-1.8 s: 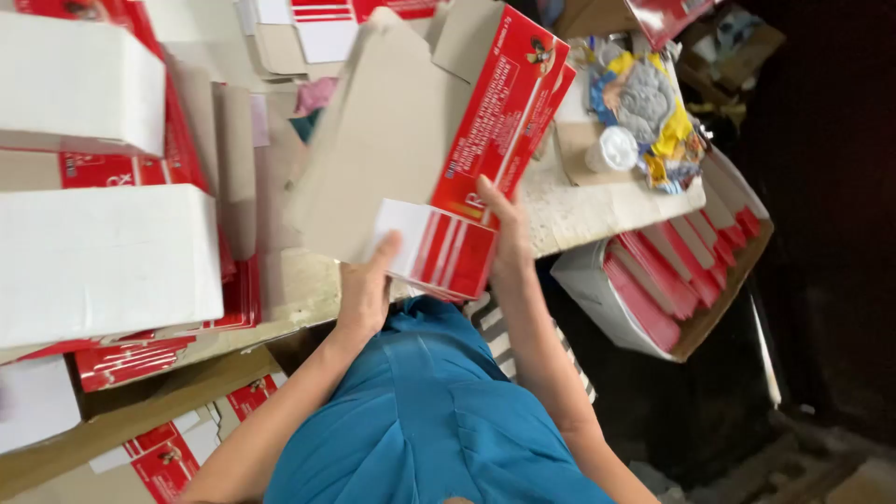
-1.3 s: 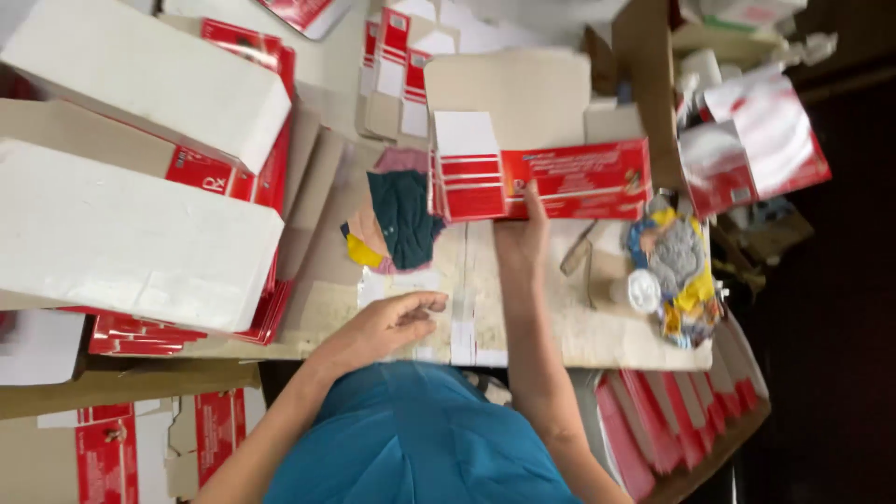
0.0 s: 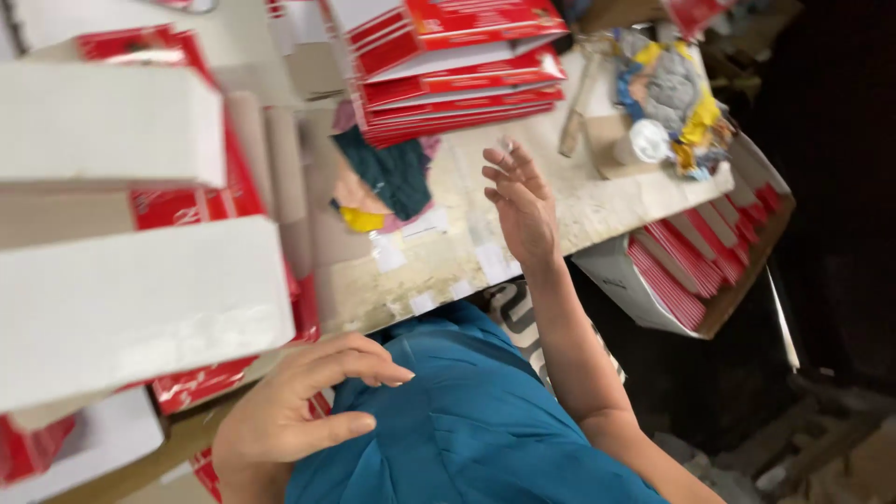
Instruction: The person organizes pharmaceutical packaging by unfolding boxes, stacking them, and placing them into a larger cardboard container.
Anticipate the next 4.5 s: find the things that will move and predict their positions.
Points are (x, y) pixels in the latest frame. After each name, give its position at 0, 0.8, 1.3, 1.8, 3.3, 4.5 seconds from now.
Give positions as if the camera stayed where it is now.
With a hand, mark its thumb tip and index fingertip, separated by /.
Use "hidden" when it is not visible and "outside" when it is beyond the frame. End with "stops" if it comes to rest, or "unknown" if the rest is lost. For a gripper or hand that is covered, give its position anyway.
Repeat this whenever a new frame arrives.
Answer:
gray, yellow, blue and red cloth pad: (666, 87) (666, 87) (616, 104) (676, 98) (218, 159) (265, 198)
left hand: (366, 430)/(393, 377) (424, 316)/(439, 289) (432, 313)/(446, 288) (433, 304)/(447, 280) (208, 126)/(218, 90) (311, 144)/(311, 118)
right hand: (503, 183)/(503, 145) (639, 150)/(650, 115) (621, 139)/(650, 95) (699, 116)/(735, 91) (362, 232)/(318, 198) (439, 86)/(310, 115)

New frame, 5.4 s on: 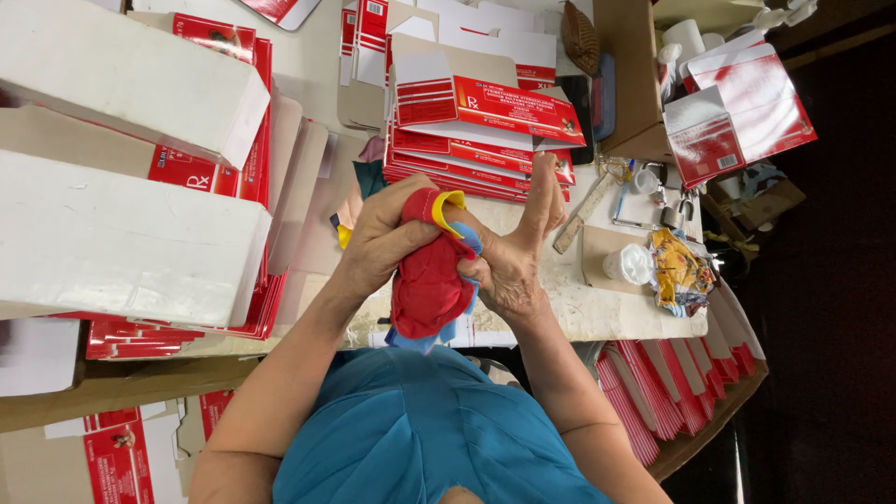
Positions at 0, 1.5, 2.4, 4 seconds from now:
bundle of flat red cartons: hidden hidden outside (489, 197)
gray, yellow, blue and red cloth pad: (431, 266) (645, 270) stops
left hand: (439, 229)/(446, 215) (429, 256)/(410, 207) outside (360, 182)/(406, 118)
right hand: (462, 261)/(450, 208) (463, 228)/(493, 190) (428, 247)/(441, 208) (537, 258)/(635, 132)

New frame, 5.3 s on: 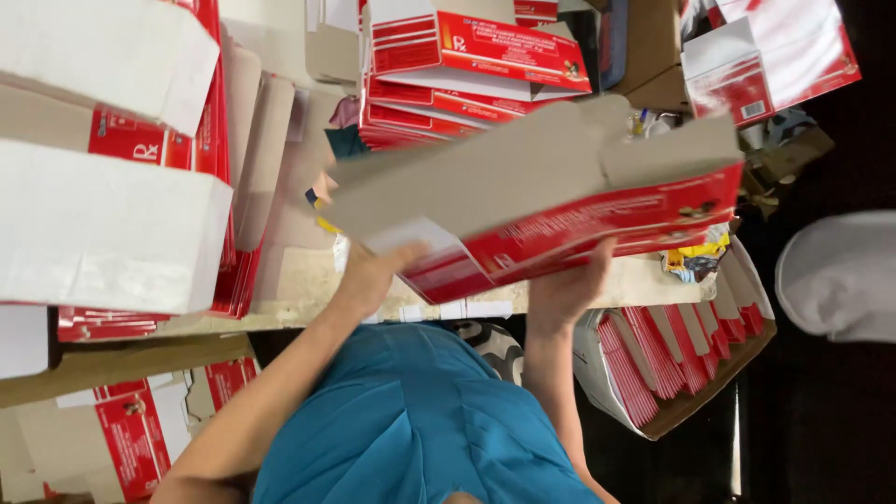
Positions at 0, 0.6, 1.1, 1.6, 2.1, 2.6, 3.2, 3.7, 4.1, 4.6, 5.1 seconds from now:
bundle of flat red cartons: (525, 203) (417, 269) (412, 273) (408, 275) (406, 270) (406, 259) (414, 251) (412, 244) (405, 233) (398, 223) (396, 212)
left hand: (419, 248)/(408, 222) (272, 256)/(303, 236) (275, 272)/(280, 237) (287, 280)/(268, 242) (314, 266)/(318, 262) (314, 282)/(317, 260) (301, 285)/(312, 249) (322, 289)/(308, 255) (317, 278)/(299, 232) (295, 277)/(291, 242) (275, 291)/(285, 248)
right hand: (617, 247)/(611, 216) (555, 242)/(543, 202) (547, 250)/(558, 215) (542, 258)/(565, 220) (532, 258)/(520, 240) (541, 256)/(550, 225) (544, 266)/(557, 234) (540, 260)/(558, 228) (537, 252)/(554, 225) (533, 264)/(548, 230) (540, 274)/(563, 235)

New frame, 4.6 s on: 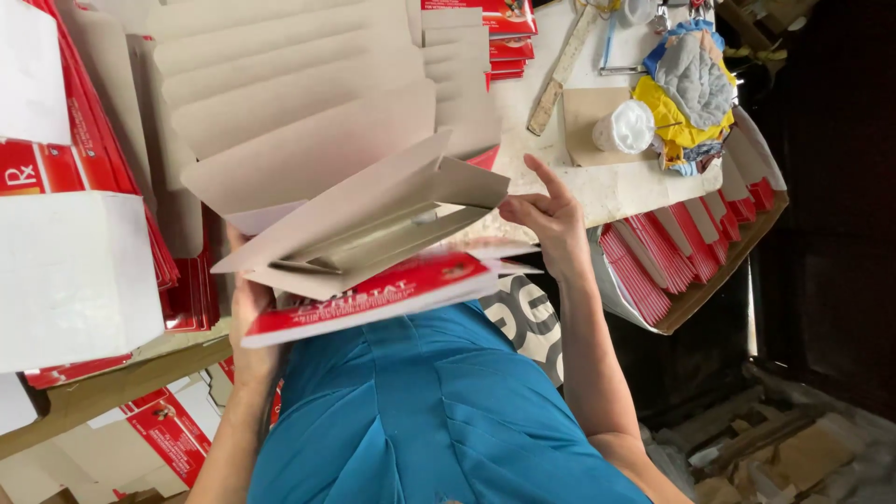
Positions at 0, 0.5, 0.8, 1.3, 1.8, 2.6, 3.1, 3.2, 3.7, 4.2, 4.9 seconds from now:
bundle of flat red cartons: (350, 182) (342, 170) (355, 166) (359, 137) (403, 272) (337, 216) (407, 112) (347, 94) (210, 116) (412, 121) (391, 179)
dark green and pink cloth pad: (261, 185) (261, 185) (261, 185) (261, 185) (261, 185) (421, 174) (481, 170) (491, 169) (536, 198) (554, 197) (554, 171)
left hand: (238, 267)/(231, 224) (213, 289)/(224, 233) (259, 310)/(247, 244) (276, 154)/(186, 117) (337, 295)/(323, 261) (118, 298)/(145, 272) (211, 147)/(250, 125) (203, 124)/(239, 96) (137, 120)/(172, 97) (294, 168)/(325, 154) (264, 207)/(294, 199)
right hand: (515, 203)/(529, 159) (524, 213)/(546, 163) (546, 209)/(560, 170) (492, 103)/(541, 78) (567, 211)/(541, 165) (470, 67)/outside (532, 167)/(558, 128) (521, 178)/(563, 132) (571, 193)/(597, 121) (554, 208)/(594, 156) (588, 223)/(617, 134)

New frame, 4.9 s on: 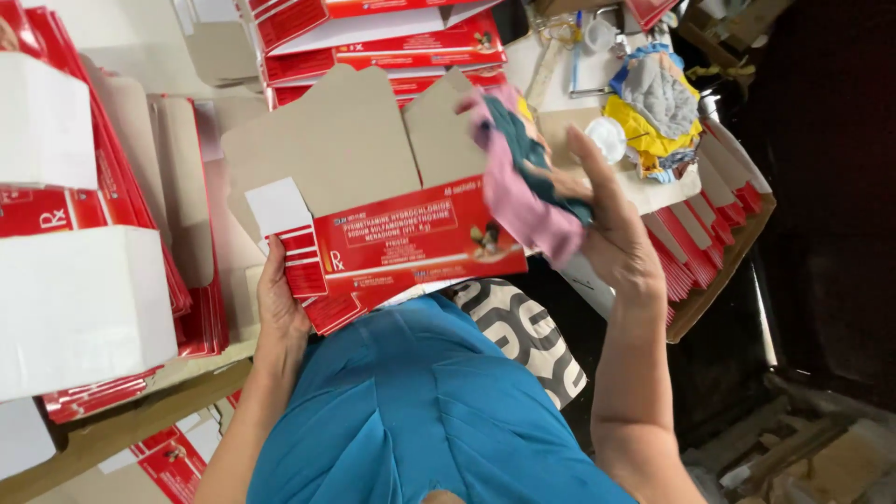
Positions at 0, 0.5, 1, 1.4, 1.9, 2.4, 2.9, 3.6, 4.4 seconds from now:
bundle of flat red cartons: (385, 203) (355, 224) (370, 218) (393, 230) (375, 270) (373, 233) (318, 138) (334, 86) (348, 202)
dark green and pink cloth pad: (525, 175) (413, 209) (525, 185) (483, 201) stops
left hand: (270, 238)/(297, 229) (281, 244)/(288, 238) (288, 250)/(292, 237) (296, 284)/(288, 266) (322, 352)/(331, 320) (317, 294)/(319, 278) (242, 181)/(274, 149) (414, 314)/(432, 310) (268, 258)/(219, 210)
right hand: (562, 219)/(579, 138) (411, 252)/(398, 205) (535, 204)/(553, 154) (503, 214)/(561, 122) (492, 140)/(501, 89) (454, 137)/(440, 100) (510, 198)/(492, 118) (435, 184)/(494, 51) (450, 215)/(452, 86)

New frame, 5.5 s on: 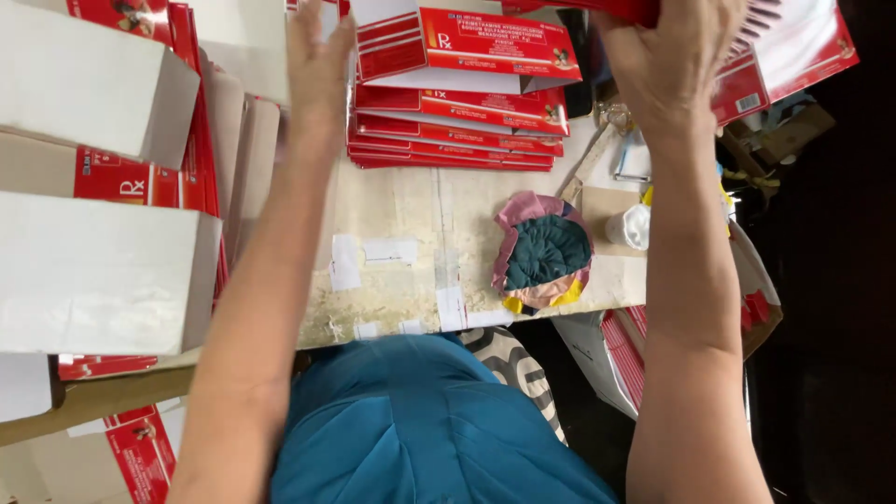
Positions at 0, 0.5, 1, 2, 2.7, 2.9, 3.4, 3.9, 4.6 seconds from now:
bundle of flat red cartons: (465, 39) (371, 52) (420, 67) (432, 122) hidden hidden hidden hidden (435, 134)
bundle of flat red cartons: hidden (544, 37) (642, 73) (470, 36) (468, 56) (487, 42) (449, 70) (446, 77) (445, 60)
stack of flat red cartons: (456, 126) (443, 140) (440, 156) (445, 152) (460, 146) (485, 95) (451, 154) (439, 174) (442, 186)
left hand: (357, 29)/(309, 0) (396, 100)/(335, 70) (388, 112)/(346, 73) (370, 116)/(333, 103) (361, 77)/(373, 72) (364, 32)/(384, 18) (390, 143)/(367, 82) (387, 177)/(360, 104) (374, 162)/(342, 136)

